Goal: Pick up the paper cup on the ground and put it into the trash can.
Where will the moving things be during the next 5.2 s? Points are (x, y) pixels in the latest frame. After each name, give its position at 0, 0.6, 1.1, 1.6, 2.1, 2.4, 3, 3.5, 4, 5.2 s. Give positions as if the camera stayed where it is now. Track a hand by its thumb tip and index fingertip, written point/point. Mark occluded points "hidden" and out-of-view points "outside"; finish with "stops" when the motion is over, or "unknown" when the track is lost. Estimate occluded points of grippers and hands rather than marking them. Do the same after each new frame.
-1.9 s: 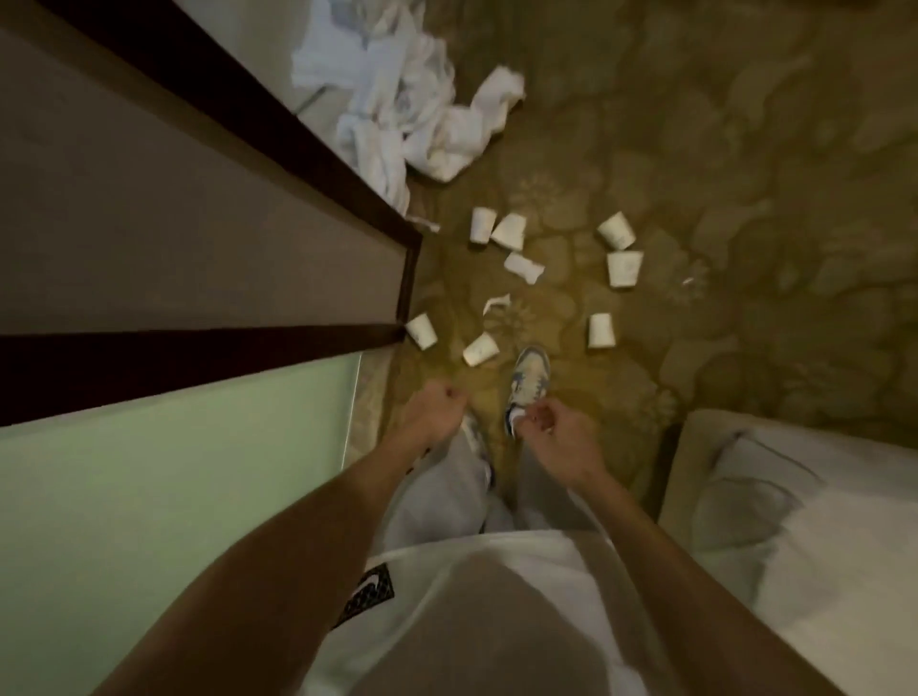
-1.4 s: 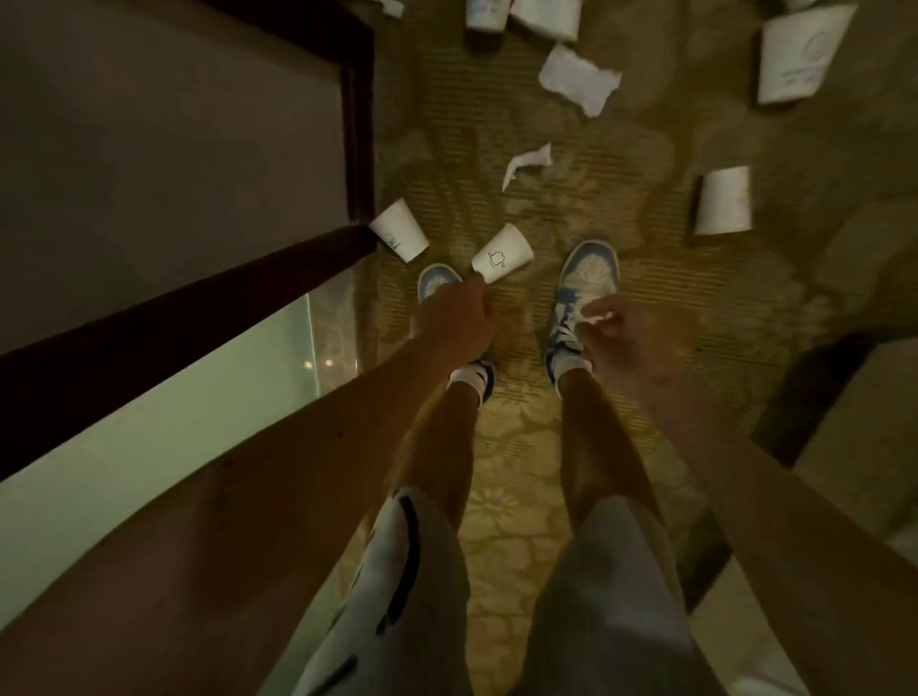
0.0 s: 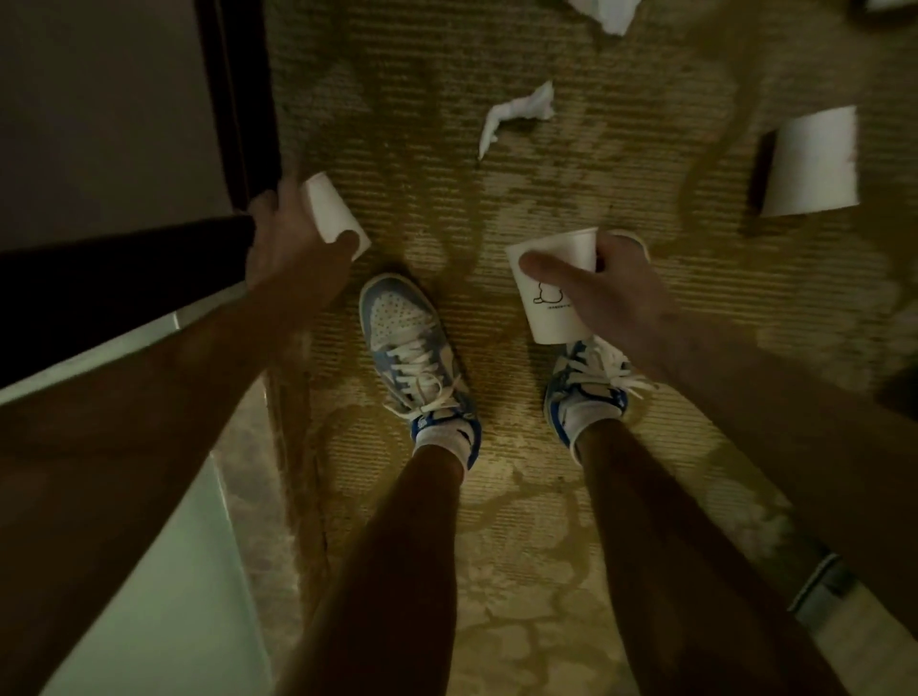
white paper cup: (334, 215) (532, 257) (589, 262) (886, 225) hidden hidden hidden hidden hidden outside
paper cup with cartoon drawing: (556, 284) (848, 222) (892, 146) outside hidden hidden hidden hidden hidden outside
white paper cup with small print: (812, 162) (812, 162) (777, 136) outside hidden hidden hidden hidden hidden outside
left hand: (356, 238)/(299, 168) (592, 186)/(544, 216) (664, 188)/(619, 197) outside unknown
right hand: (526, 255)/(537, 249) (879, 173)/(844, 188) outside/(874, 135) outside unknown

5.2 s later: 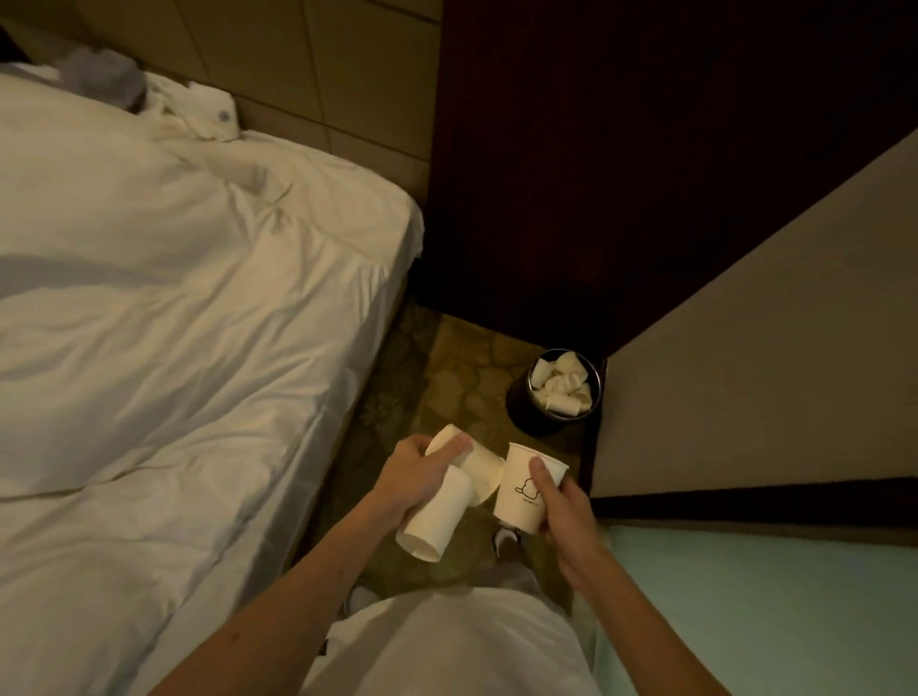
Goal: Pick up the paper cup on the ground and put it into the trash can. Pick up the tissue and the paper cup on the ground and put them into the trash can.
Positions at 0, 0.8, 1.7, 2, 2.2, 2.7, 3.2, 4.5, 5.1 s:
white paper cup: (436, 514) (534, 430) (527, 424) (548, 415) (555, 416) (558, 408) (563, 383) (567, 360) hidden
paper cup with cartoon drawing: (528, 488) (572, 386) (548, 374) (548, 374) (548, 374) (548, 374) (548, 374) (548, 374) hidden
white paper cup with small print: (470, 461) (536, 399) (531, 396) (557, 386) (596, 375) (588, 377) (591, 380) (591, 380) hidden
left hand: (463, 434)/(439, 440) (530, 381)/(523, 396) (527, 380)/(521, 390) (553, 366)/(547, 374) (560, 364)/(548, 378) (548, 374)/(553, 399) (563, 368)/(561, 370) (494, 353)/(480, 356) unknown
right hand: (530, 465)/(527, 465) (564, 374)/(572, 380) (542, 377)/(547, 390) (568, 382)/(563, 390) (602, 376)/(603, 379) (590, 375)/(594, 384) (577, 373)/(578, 376) (495, 358)/(495, 356) outside

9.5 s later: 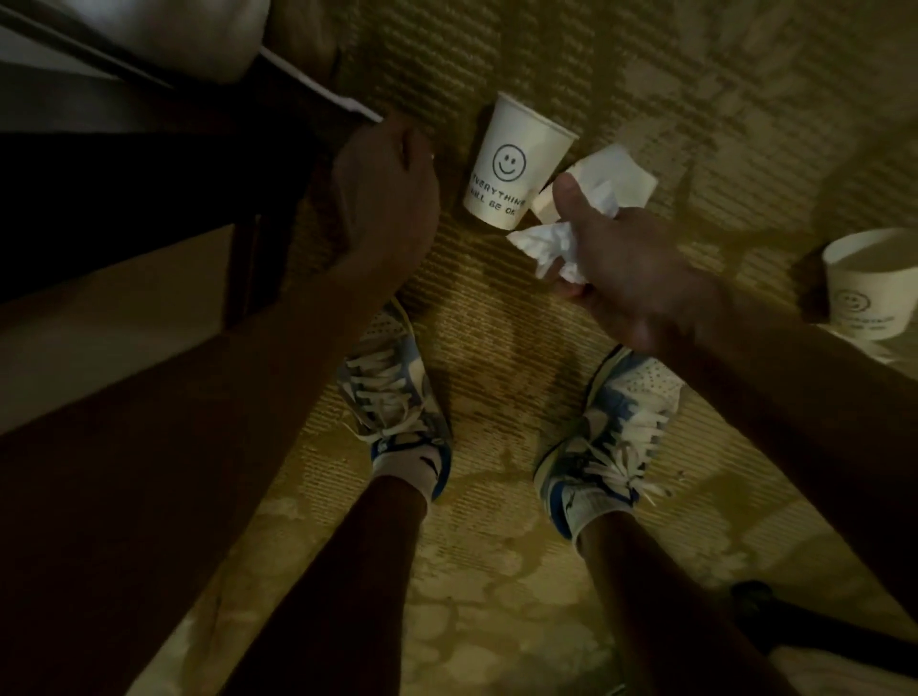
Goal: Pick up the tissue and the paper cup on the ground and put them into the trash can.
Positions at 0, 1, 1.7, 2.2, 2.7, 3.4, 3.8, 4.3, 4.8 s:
flat white tissue: (581, 222) (715, 207) (744, 337) (688, 332) outside hidden hidden hidden hidden
white toothbrush: (324, 89) (697, 215) (741, 349) (688, 337) outside hidden hidden hidden hidden
smiley-face paper cup: (515, 162) (530, 158) (646, 264) (635, 246) hidden hidden hidden hidden hidden
flattened paper cup: (610, 179) (610, 179) (731, 304) (691, 297) outside hidden hidden hidden hidden
left hand: (410, 129)/(420, 144) (558, 186)/(471, 97) (738, 276)/(695, 279) (687, 247)/(665, 268) unknown
right hand: (555, 180)/(534, 235) (643, 189)/(673, 232) (705, 321)/(700, 335) (667, 318)/(673, 340) outside unknown

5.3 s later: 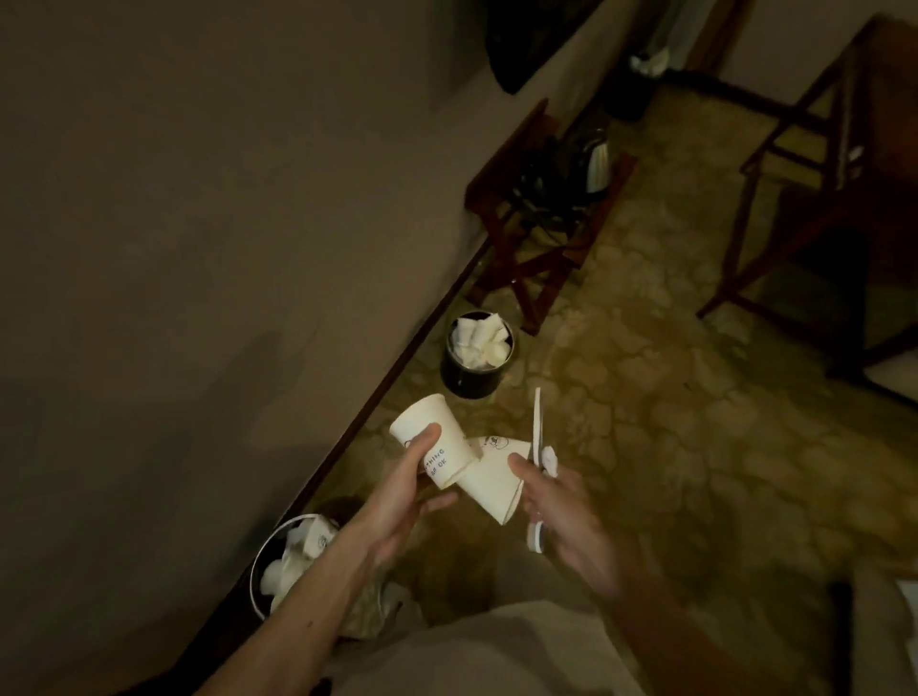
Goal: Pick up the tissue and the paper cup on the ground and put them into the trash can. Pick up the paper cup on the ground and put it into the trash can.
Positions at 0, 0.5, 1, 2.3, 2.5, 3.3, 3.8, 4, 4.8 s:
flat white tissue: (549, 462) (559, 332) (518, 324) (521, 331) (522, 332) (508, 331) (502, 326) (502, 322) hidden
white toothbrush: (536, 468) (554, 331) (512, 310) (517, 325) (517, 326) (501, 318) (500, 312) (499, 309) hidden
smiley-face paper cup: (435, 441) (468, 354) (462, 358) (455, 333) (471, 338) (470, 344) stops
flattened paper cup: (496, 475) (520, 351) (496, 338) (490, 324) (490, 324) (490, 324) (490, 324) (490, 324) hidden
left hand: (441, 429)/(454, 437) (488, 318)/(481, 329) (477, 321)/(475, 337) (474, 310)/(457, 306) (488, 318)/(476, 321) (482, 326)/(469, 321) (479, 326)/(468, 319) (476, 318)/(467, 315) (539, 352)/(524, 369)
right hand: (510, 462)/(509, 472) (531, 330)/(537, 339) (501, 330)/(511, 333) unknown

